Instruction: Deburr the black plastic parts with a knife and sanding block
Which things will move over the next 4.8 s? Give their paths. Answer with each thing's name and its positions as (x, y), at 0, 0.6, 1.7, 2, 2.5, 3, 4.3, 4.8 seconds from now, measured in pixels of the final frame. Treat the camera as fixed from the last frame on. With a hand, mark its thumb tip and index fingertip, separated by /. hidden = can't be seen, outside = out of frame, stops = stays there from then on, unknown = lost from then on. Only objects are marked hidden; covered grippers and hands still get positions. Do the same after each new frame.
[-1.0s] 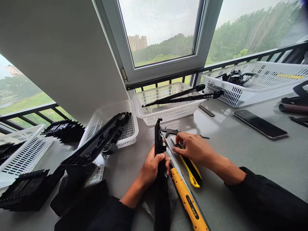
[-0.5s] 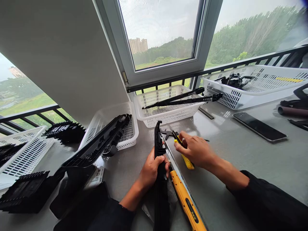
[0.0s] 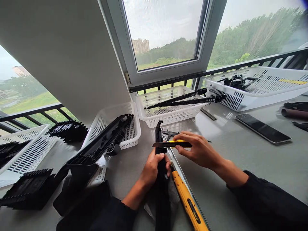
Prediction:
long black plastic part with hooked tip: (161, 176) (162, 176) (162, 176) (162, 175) (162, 175) (162, 176) (153, 167) (151, 167)
yellow and black utility knife: (179, 144) (184, 135) (182, 137) (183, 136) (180, 139) (181, 139) (185, 134) (184, 136)
left hand: (165, 152)/(167, 148) (164, 149)/(169, 146) (167, 151)/(169, 147) (167, 151)/(169, 146) (168, 151)/(169, 147) (169, 153)/(169, 147) (157, 145)/(160, 149) (155, 145)/(157, 151)
right hand: (177, 145)/(173, 143) (180, 136)/(178, 133) (178, 138)/(178, 137) (179, 137)/(178, 135) (176, 140)/(175, 140) (177, 139)/(177, 140) (181, 135)/(182, 137) (181, 136)/(182, 139)

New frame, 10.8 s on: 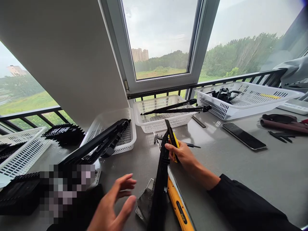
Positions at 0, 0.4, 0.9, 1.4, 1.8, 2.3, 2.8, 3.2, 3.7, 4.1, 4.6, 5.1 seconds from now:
long black plastic part with hooked tip: (161, 177) (161, 179) (143, 177) (141, 175) (140, 175) (138, 175) (136, 175) (138, 174) (137, 173) (138, 173) (135, 172) (135, 177)
yellow and black utility knife: (173, 139) (167, 142) (167, 150) (166, 154) (163, 162) (164, 164) (163, 168) (164, 164) (164, 164) (165, 162) (163, 164) (162, 168)
left hand: (139, 188)/(139, 175) (162, 185)/(163, 168) (147, 175)/(147, 160) (146, 173)/(144, 158) (144, 172)/(146, 159) (141, 170)/(142, 157) (138, 167)/(138, 155) (137, 166)/(140, 154) (137, 166)/(138, 153) (137, 167)/(139, 154) (134, 166)/(140, 159) (136, 172)/(146, 164)
right hand: (164, 144)/(169, 147) (159, 149)/(164, 151) (162, 149)/(170, 158) (160, 153)/(172, 159) (156, 167)/(169, 172) (158, 168)/(173, 171) (156, 172)/(171, 175) (157, 166)/(171, 171) (156, 165)/(172, 170) (156, 163)/(173, 169) (155, 166)/(171, 171) (152, 171)/(169, 175)

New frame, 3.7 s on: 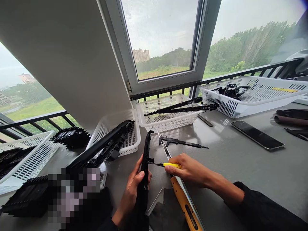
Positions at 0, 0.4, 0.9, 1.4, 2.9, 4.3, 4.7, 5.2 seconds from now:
long black plastic part with hooked tip: (143, 175) (144, 175) (142, 174) (142, 179) (149, 181) (146, 176) (148, 174) (150, 167)
yellow and black utility knife: (171, 166) (172, 163) (170, 165) (169, 170) (166, 175) (174, 159) (170, 175) (173, 161)
left hand: (143, 168)/(144, 155) (143, 169)/(144, 155) (141, 168)/(146, 160) (143, 175)/(152, 165) (148, 179)/(150, 176) (142, 169)/(155, 177) (144, 173)/(154, 170) (147, 183)/(153, 164)
right hand: (163, 167)/(179, 172) (163, 165)/(180, 170) (162, 168)/(178, 173) (159, 174)/(177, 178) (158, 172)/(170, 188) (165, 158)/(179, 167) (159, 177)/(176, 182) (165, 159)/(179, 167)

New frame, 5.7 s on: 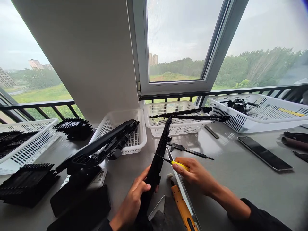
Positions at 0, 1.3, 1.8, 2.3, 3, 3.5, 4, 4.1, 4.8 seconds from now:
long black plastic part with hooked tip: (156, 167) (155, 168) (157, 165) (157, 164) (151, 155) (152, 153) (150, 154) (151, 154) (153, 151)
yellow and black utility knife: (179, 165) (179, 166) (179, 163) (182, 164) (178, 166) (174, 172) (175, 170) (174, 176) (174, 174)
left hand: (147, 184)/(150, 167) (148, 184)/(151, 167) (153, 187)/(161, 169) (149, 183)/(159, 170) (147, 174)/(148, 161) (154, 177)/(153, 161) (156, 181)/(153, 162) (157, 181)/(154, 162) (154, 186)/(151, 159)
right hand: (172, 162)/(185, 172) (171, 166)/(186, 175) (172, 162)/(186, 172) (173, 165)/(189, 172) (168, 167)/(181, 177) (164, 171)/(177, 181) (166, 169)/(178, 180) (164, 174)/(177, 183) (166, 176)/(180, 182)

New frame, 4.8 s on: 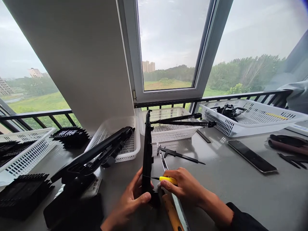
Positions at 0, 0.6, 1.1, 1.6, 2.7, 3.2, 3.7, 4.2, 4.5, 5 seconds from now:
long black plastic part with hooked tip: (147, 158) (156, 158) (147, 155) (148, 156) (149, 159) (155, 158) (146, 157) (146, 158) (145, 157) (145, 156)
yellow and black utility knife: (167, 180) (170, 180) (168, 180) (168, 181) (167, 184) (169, 184) (167, 185) stops
left hand: (147, 193)/(146, 167) (142, 191)/(147, 171) (145, 187)/(145, 167) (146, 190)/(146, 168) (146, 190)/(147, 168) (147, 192)/(150, 170) (146, 192)/(148, 169) (147, 192)/(148, 168) (148, 192)/(148, 169) (147, 200)/(145, 167)
right hand: (159, 183)/(172, 189) (161, 182)/(172, 190) (159, 179)/(172, 189) (159, 181)/(171, 190) (158, 185)/(172, 192) (160, 185)/(172, 193) (158, 185)/(174, 193) (159, 187)/(175, 194) (158, 189)/(174, 196) (157, 190)/(173, 196)

